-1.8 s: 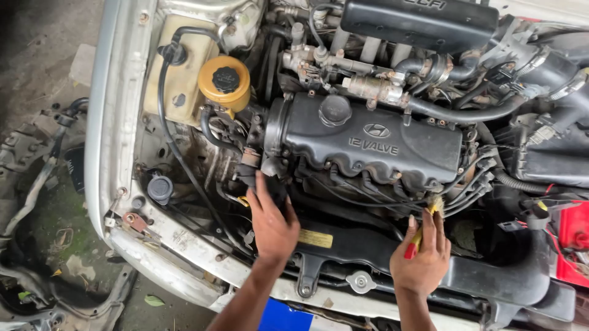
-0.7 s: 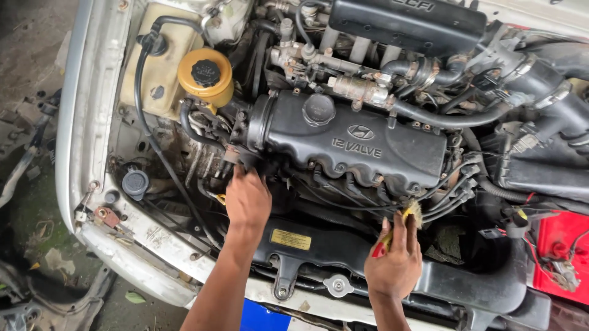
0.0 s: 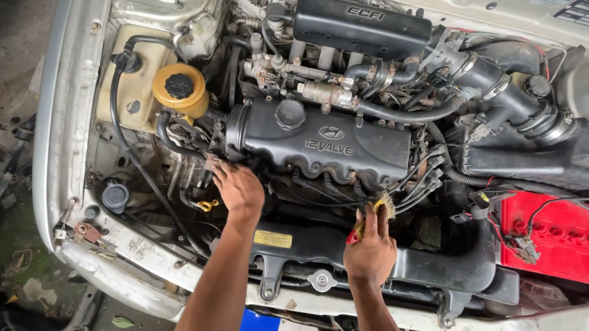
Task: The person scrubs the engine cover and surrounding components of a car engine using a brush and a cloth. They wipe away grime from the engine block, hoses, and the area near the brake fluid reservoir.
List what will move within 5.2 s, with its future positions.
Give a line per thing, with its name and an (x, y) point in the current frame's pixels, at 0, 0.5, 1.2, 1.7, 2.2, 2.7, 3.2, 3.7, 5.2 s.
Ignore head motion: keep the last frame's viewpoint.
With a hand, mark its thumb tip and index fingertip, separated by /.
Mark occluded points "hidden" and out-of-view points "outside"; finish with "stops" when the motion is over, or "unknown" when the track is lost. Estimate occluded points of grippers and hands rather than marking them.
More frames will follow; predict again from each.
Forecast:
dark gray cloth: (247, 165) (252, 166) (222, 161) (247, 171) (246, 168) (252, 165) (255, 170) (250, 194) (262, 212)
left hand: (244, 167)/(229, 166) (243, 174)/(226, 166) (236, 178)/(216, 153) (260, 189)/(238, 171) (257, 180)/(231, 166) (261, 173)/(238, 158) (262, 181)/(234, 160) (266, 214)/(271, 214) (258, 228)/(248, 222)

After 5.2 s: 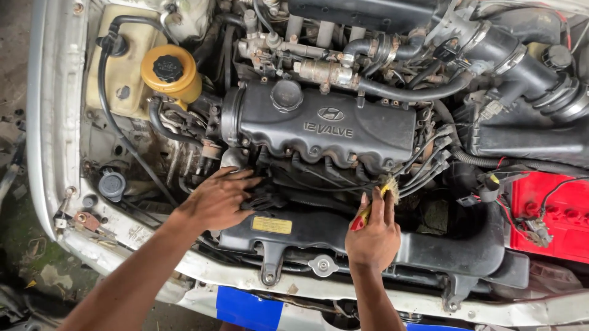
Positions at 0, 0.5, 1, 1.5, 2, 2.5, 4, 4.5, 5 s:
dark gray cloth: (260, 197) (250, 193) (243, 189) (232, 169) (247, 158) (250, 151) (255, 156) (255, 156) (250, 151)
left hand: (254, 213)/(246, 206) (241, 210)/(231, 206) (225, 204)/(214, 197) (223, 188)/(231, 170) (241, 183)/(228, 159) (251, 165)/(224, 145) (249, 175)/(231, 153) (253, 175)/(231, 150) (247, 167)/(227, 151)

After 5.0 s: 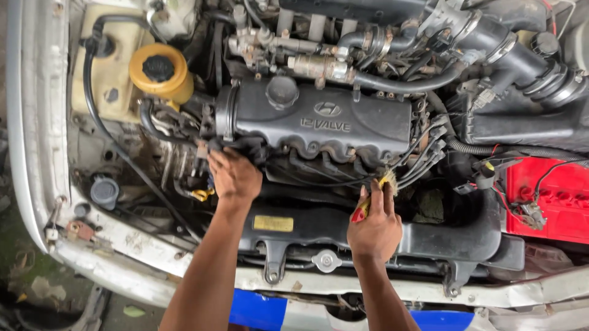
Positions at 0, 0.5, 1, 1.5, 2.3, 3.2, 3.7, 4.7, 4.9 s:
dark gray cloth: (247, 150) (251, 174) (301, 217) (282, 210) (270, 167) (266, 74) (263, 59) (266, 70) (266, 68)
yellow brush with red tip: (373, 197) (373, 198) (372, 198) (376, 200) (377, 198) (357, 131) (320, 86) (318, 99) (319, 92)
left hand: (244, 167)/(223, 151) (241, 194)/(244, 165) (302, 227)/(309, 204) (275, 218)/(283, 200) (265, 173)/(258, 172) (271, 109)/(254, 73) (266, 76)/(257, 66) (271, 84)/(257, 72) (268, 82)/(257, 70)
right hand: (365, 191)/(373, 183) (364, 192)/(373, 183) (364, 192)/(371, 184) (367, 195)/(376, 185) (366, 193)/(376, 182) (347, 126)/(352, 107) (316, 89)/(313, 84) (305, 96)/(299, 90) (306, 90)/(299, 81)

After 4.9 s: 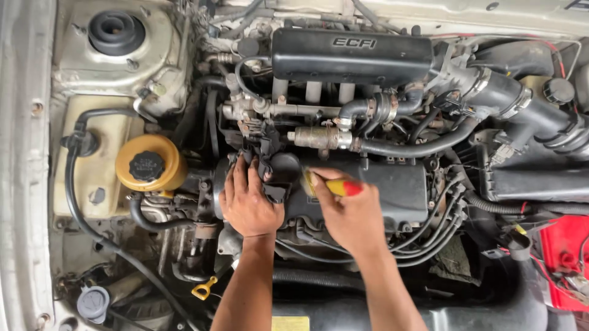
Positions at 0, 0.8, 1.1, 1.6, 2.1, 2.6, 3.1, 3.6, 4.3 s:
yellow brush with red tip: (329, 186) (332, 202) (361, 187) (340, 184) (433, 188) (391, 228) (376, 252) (369, 237) (350, 231)
left hand: (271, 175)/(258, 159) (272, 174)/(258, 160) (270, 174)/(257, 161) (271, 176)/(258, 161) (270, 191)/(255, 161) (274, 194)/(256, 162) (271, 190)/(255, 162) (276, 184)/(256, 165) (271, 195)/(255, 162)
right hand: (314, 183)/(306, 176) (322, 191)/(315, 193) (355, 176)/(354, 173) (328, 187)/(321, 180) (422, 182)/(427, 168) (376, 222)/(372, 214) (372, 243)/(361, 227) (371, 237)/(355, 223) (342, 223)/(336, 219)

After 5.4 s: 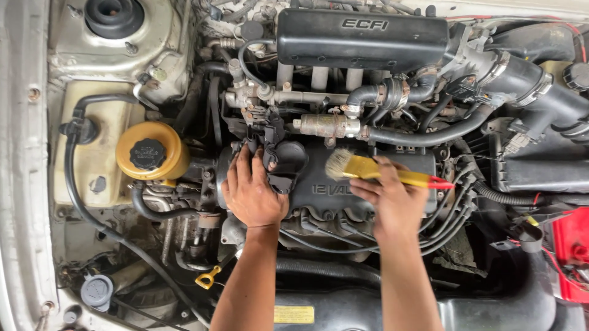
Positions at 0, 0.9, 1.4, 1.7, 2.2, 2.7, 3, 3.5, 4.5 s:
yellow brush with red tip: (387, 172) (373, 165) (324, 175) (321, 165) (347, 180) (356, 185) (437, 185) (456, 185) (419, 216)
left hand: (276, 164)/(262, 150) (273, 163)/(261, 150) (273, 164)/(261, 151) (273, 164)/(262, 150) (273, 163)/(262, 149) (276, 166)/(262, 150) (277, 165)/(262, 151) (280, 165)/(265, 151) (287, 178)/(262, 154)
right hand: (380, 162)/(377, 164) (367, 153)/(368, 151) (313, 171)/(307, 159) (305, 159)/(304, 144) (327, 182)/(326, 167) (351, 171)/(349, 171) (445, 174)/(450, 171) (458, 172)/(457, 163) (411, 205)/(411, 204)

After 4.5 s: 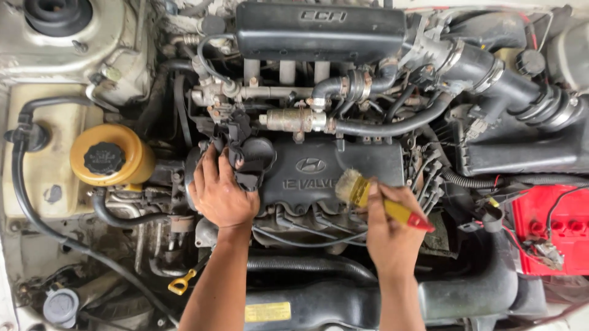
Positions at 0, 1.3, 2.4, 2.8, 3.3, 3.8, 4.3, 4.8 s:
yellow brush with red tip: (382, 202) (413, 224) (375, 200) (380, 179) (361, 169) (316, 169) (316, 193) (335, 225)
left hand: (251, 173)/(226, 151) (248, 171)/(226, 151) (250, 172)/(225, 149) (244, 161)/(228, 149) (239, 161)/(226, 147) (238, 160)/(227, 148) (235, 161)/(224, 146) (243, 181)/(222, 147)
right hand: (374, 192)/(375, 191) (413, 209)/(419, 202) (368, 190)/(372, 178) (370, 170)/(369, 167) (356, 152)/(353, 155) (307, 154)/(307, 156) (305, 186)/(302, 184) (329, 212)/(328, 206)

